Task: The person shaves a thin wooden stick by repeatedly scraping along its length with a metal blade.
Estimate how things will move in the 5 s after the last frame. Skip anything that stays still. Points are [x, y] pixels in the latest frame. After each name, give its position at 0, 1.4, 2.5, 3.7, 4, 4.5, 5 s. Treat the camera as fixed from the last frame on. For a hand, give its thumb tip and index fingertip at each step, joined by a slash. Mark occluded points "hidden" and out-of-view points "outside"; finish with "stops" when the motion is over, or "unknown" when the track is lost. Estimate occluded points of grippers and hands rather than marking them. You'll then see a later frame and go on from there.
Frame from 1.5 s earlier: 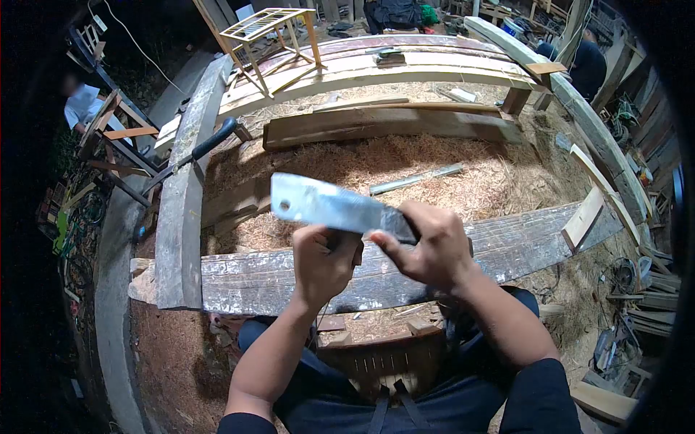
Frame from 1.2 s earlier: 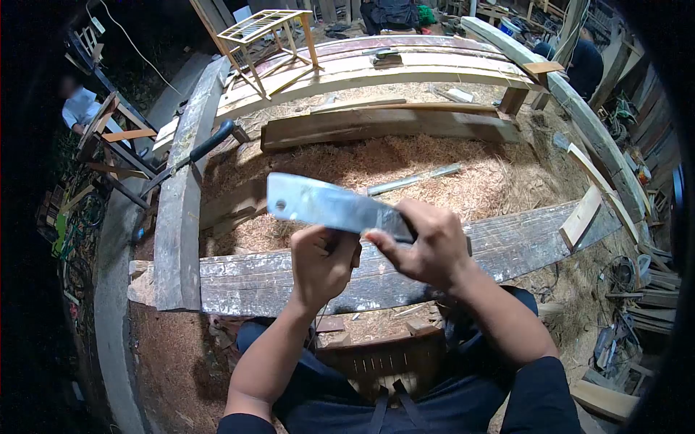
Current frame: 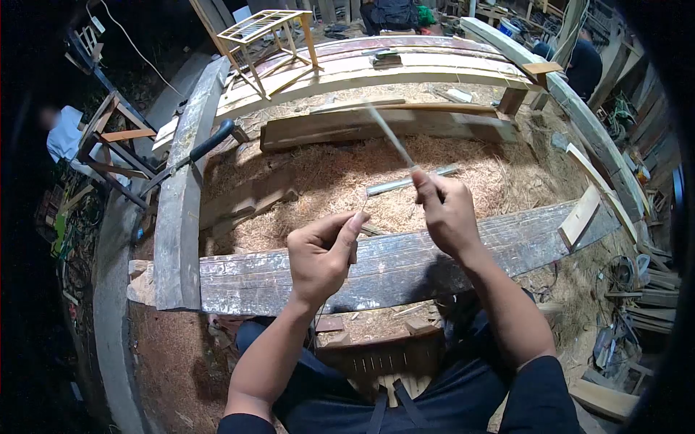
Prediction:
metal cleaver knife with black handle: [406, 157] [362, 207] [355, 222] [426, 159] [430, 158] [439, 147] [450, 144]
thin wooden stick: [362, 212] [321, 314] hidden [372, 214] [381, 217] [386, 212] [385, 218]
left hand: [359, 219]/[366, 216] [356, 230]/[359, 240] [355, 231]/[358, 241] [367, 222]/[373, 219] [373, 220]/[382, 222] [379, 219]/[387, 218] [378, 225]/[384, 220]
right hand: [413, 174]/[418, 200] [372, 233]/[401, 220] [367, 244]/[398, 228] [431, 166]/[414, 199] [404, 186]/[400, 199] [410, 172]/[407, 183] [418, 172]/[415, 183]

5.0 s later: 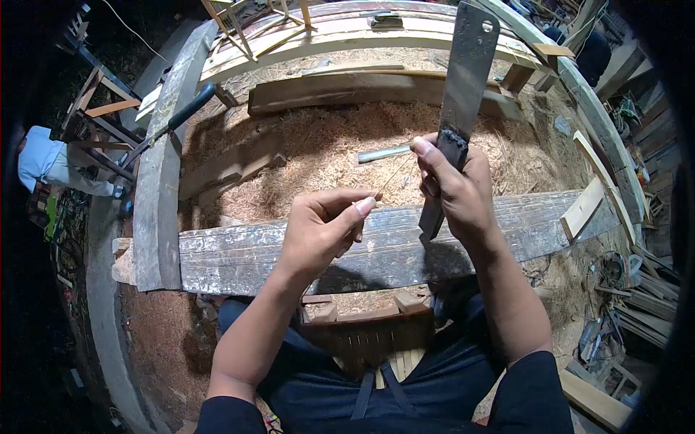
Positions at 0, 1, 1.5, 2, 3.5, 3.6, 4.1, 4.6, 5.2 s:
metal cleaver knife with black handle: [458, 114] [340, 201] [343, 195] [344, 192] [344, 188] [345, 185] [373, 147] [370, 156] [452, 133]
thin wooden stick: [377, 194] [363, 176] [362, 171] [367, 171] [365, 165] [365, 163] [361, 179] [362, 181] [366, 192]
left hand: [368, 202]/[375, 196] [340, 199]/[343, 205] [341, 195]/[343, 209] [341, 200]/[349, 207] [342, 201]/[341, 210] [341, 201]/[341, 209] [350, 196]/[355, 196] [346, 194]/[359, 192] [354, 197]/[365, 189]
right hand: [418, 143]/[414, 155] [350, 229]/[392, 211] [349, 221]/[389, 206] [355, 223]/[391, 210] [350, 220]/[392, 208] [351, 215]/[394, 203] [365, 186]/[399, 185] [373, 185]/[406, 185] [425, 148]/[420, 165]

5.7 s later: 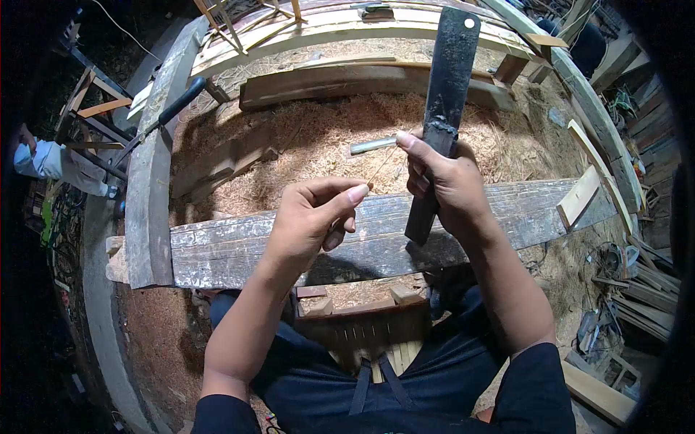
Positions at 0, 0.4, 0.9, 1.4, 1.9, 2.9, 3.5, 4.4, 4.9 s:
metal cleaver knife with black handle: [444, 112] [424, 126] [399, 188] [369, 285] [363, 305] [364, 304] [378, 287] stops
thin wooden stick: [370, 183] [363, 204] [354, 266] [352, 297] [369, 278] [369, 279] [357, 302] stops
left hand: [359, 188]/[364, 186] [357, 214]/[359, 208] [352, 275]/[356, 263] [350, 304]/[349, 303] [353, 308]/[359, 312] [352, 309]/[358, 309] [353, 308]/[358, 310] [350, 305]/[359, 308] [351, 309]/[359, 313]
right hand: [404, 138]/[405, 147] [396, 153]/[405, 172] [406, 231]/[407, 204] [395, 316]/[387, 290] [392, 331]/[385, 308] [393, 333]/[384, 308] [404, 321]/[401, 297] stops

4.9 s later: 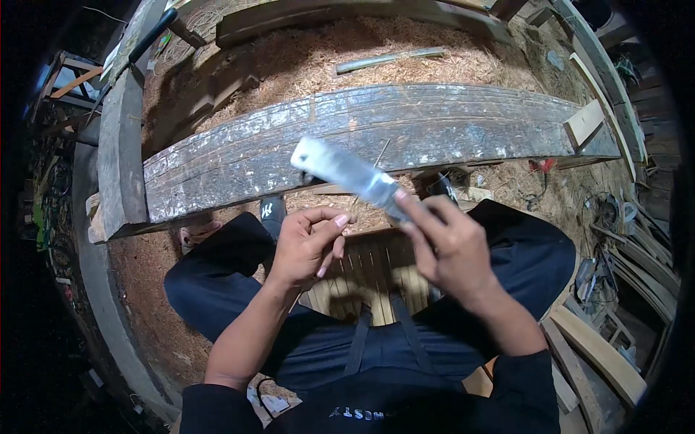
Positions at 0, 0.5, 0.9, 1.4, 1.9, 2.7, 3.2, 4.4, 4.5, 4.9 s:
metal cleaver knife with black handle: [377, 188] [432, 141] [421, 143] [353, 197] [357, 197] [372, 173] [374, 174] [370, 183] [405, 151] [455, 72]
thin wooden stick: [352, 207] [348, 207] [347, 198] [365, 177] [365, 177] [350, 203] [350, 204] [349, 205] [349, 204] [350, 173]
left hand: [343, 214]/[353, 221] [338, 214]/[348, 223] [338, 201]/[353, 208] [341, 211]/[351, 214] [343, 211]/[348, 215] [344, 209]/[348, 217] [344, 211]/[348, 216] [342, 212]/[348, 219] [340, 211]/[344, 218] [345, 182]/[348, 178]
right hand: [412, 229]/[404, 196] [451, 180]/[451, 149] [437, 183]/[426, 161] [387, 240]/[377, 199] [400, 239]/[384, 206] [403, 225]/[396, 186] [410, 222]/[400, 185] [404, 230]/[397, 191] [430, 199]/[429, 158] [434, 110]/[425, 120]

